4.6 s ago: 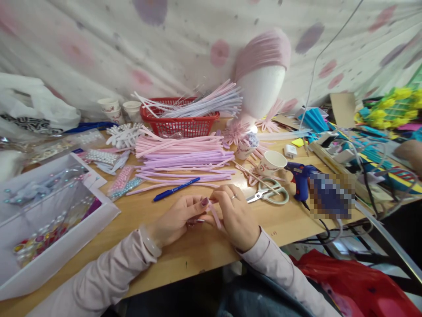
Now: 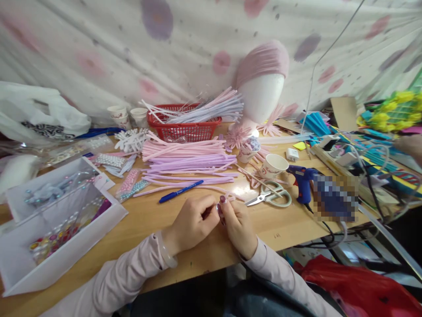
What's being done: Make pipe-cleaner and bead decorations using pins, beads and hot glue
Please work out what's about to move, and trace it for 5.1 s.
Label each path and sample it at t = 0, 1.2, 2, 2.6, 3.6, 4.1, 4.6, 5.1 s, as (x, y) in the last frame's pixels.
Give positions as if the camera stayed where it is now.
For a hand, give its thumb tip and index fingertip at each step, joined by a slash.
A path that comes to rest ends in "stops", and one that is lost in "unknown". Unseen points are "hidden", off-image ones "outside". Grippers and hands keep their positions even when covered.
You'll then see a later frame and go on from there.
left hand: (217, 206)/(213, 219) (216, 204)/(214, 214) (215, 207)/(215, 207) (210, 207)/(210, 213) (219, 214)/(215, 216) (223, 204)/(220, 213) (218, 202)/(219, 209) (215, 197)/(216, 206)
right hand: (222, 197)/(226, 221) (219, 196)/(221, 216) (223, 193)/(217, 211) (213, 202)/(216, 224) (221, 195)/(221, 207) (227, 199)/(223, 204) (221, 195)/(222, 199) (223, 208)/(218, 199)

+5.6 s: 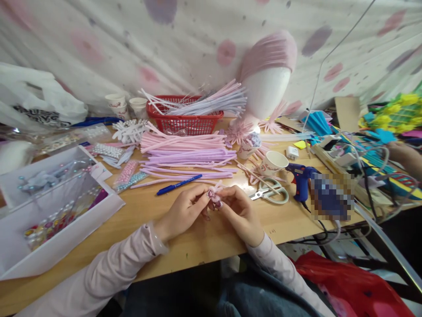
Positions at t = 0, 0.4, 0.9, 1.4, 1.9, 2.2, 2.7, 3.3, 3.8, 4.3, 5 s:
pink pipe-cleaner flower: (215, 195) (215, 195) (217, 194) (213, 196) (215, 202) (212, 203) (216, 209) (215, 202) stops
left hand: (213, 194)/(215, 203) (213, 192)/(212, 204) (221, 197)/(216, 207) (218, 197)/(213, 200) (218, 209)/(215, 213) (217, 207)/(212, 210) (221, 207)/(211, 218) (220, 201)/(216, 214) (221, 198)/(218, 204) (216, 207)/(211, 212) (216, 192)/(211, 209)
right hand: (219, 202)/(219, 197) (218, 201)/(220, 197) (223, 202)/(219, 207) (220, 203)/(218, 211) (221, 209)/(235, 202) (217, 208)/(233, 206) (217, 212)/(236, 208) (223, 205)/(226, 202) (221, 203)/(214, 207) (218, 200)/(223, 214) (217, 201)/(212, 212)

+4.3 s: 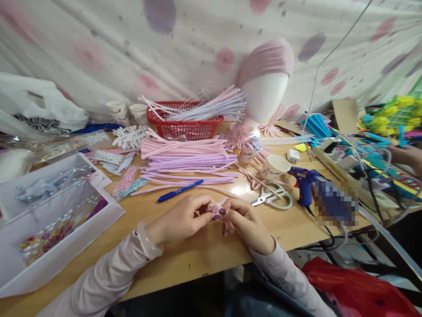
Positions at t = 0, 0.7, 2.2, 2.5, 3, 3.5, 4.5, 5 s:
pink pipe-cleaner flower: (216, 210) (218, 209) (217, 205) (221, 205) (203, 215) (200, 221) (219, 207) (217, 211)
left hand: (219, 215)/(213, 221) (218, 200)/(214, 217) (215, 198)/(211, 217) (232, 229)/(228, 194) (230, 218)/(241, 218) (239, 233)/(239, 236) (220, 204)/(214, 204) (222, 215)/(217, 210)
right hand: (220, 208)/(226, 222) (220, 209)/(215, 220) (227, 207)/(222, 190) (230, 206)/(221, 219) (216, 219)/(201, 219) (207, 223)/(197, 227) (226, 202)/(223, 207) (222, 204)/(222, 219)

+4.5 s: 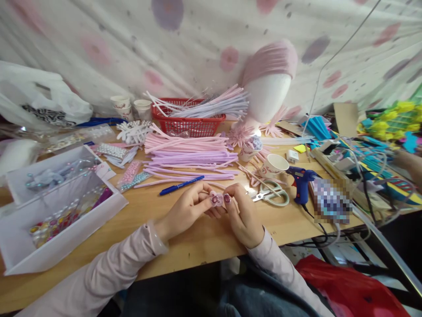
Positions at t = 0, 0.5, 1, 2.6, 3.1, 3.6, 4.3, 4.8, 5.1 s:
pink pipe-cleaner flower: (220, 200) (217, 204) (214, 206) (220, 210) (219, 206) (218, 206) (219, 210) (218, 209) (218, 213)
left hand: (221, 197)/(214, 197) (222, 208)/(217, 203) (214, 211)/(216, 201) (223, 213)/(216, 205) (223, 208)/(220, 204) (223, 207)/(220, 204) (225, 212)/(227, 217) (225, 209)/(224, 214) (226, 216)/(226, 218)
right hand: (226, 196)/(223, 201) (222, 198)/(222, 211) (219, 207)/(213, 205) (336, 188)/(334, 187) (314, 230)/(306, 243) (229, 208)/(222, 202) (236, 213)/(221, 212) (233, 211)/(221, 209) (232, 216)/(221, 213)

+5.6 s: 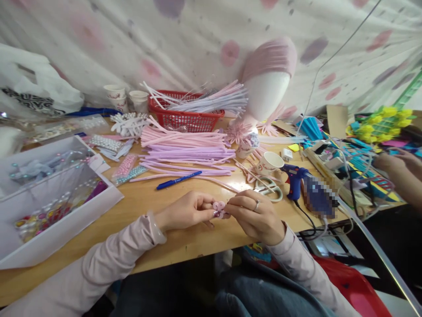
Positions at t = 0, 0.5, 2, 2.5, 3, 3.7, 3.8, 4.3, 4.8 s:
pink pipe-cleaner flower: (220, 210) (218, 205) (220, 208) (221, 203) stops
left hand: (225, 213)/(225, 217) (215, 207)/(219, 212) (217, 204)/(218, 211) (221, 199)/(221, 210) (216, 203)/(218, 206) (218, 204)/(213, 216) (220, 201)/(214, 214) (221, 204)/(220, 216) (215, 204)/(217, 202)
right hand: (233, 211)/(217, 209) (227, 206)/(220, 209) (221, 198)/(224, 216) (228, 193)/(226, 213) (223, 193)/(222, 214) (221, 202)/(221, 217) (222, 202)/(222, 217) (229, 191)/(224, 212) (223, 194)/(225, 212)

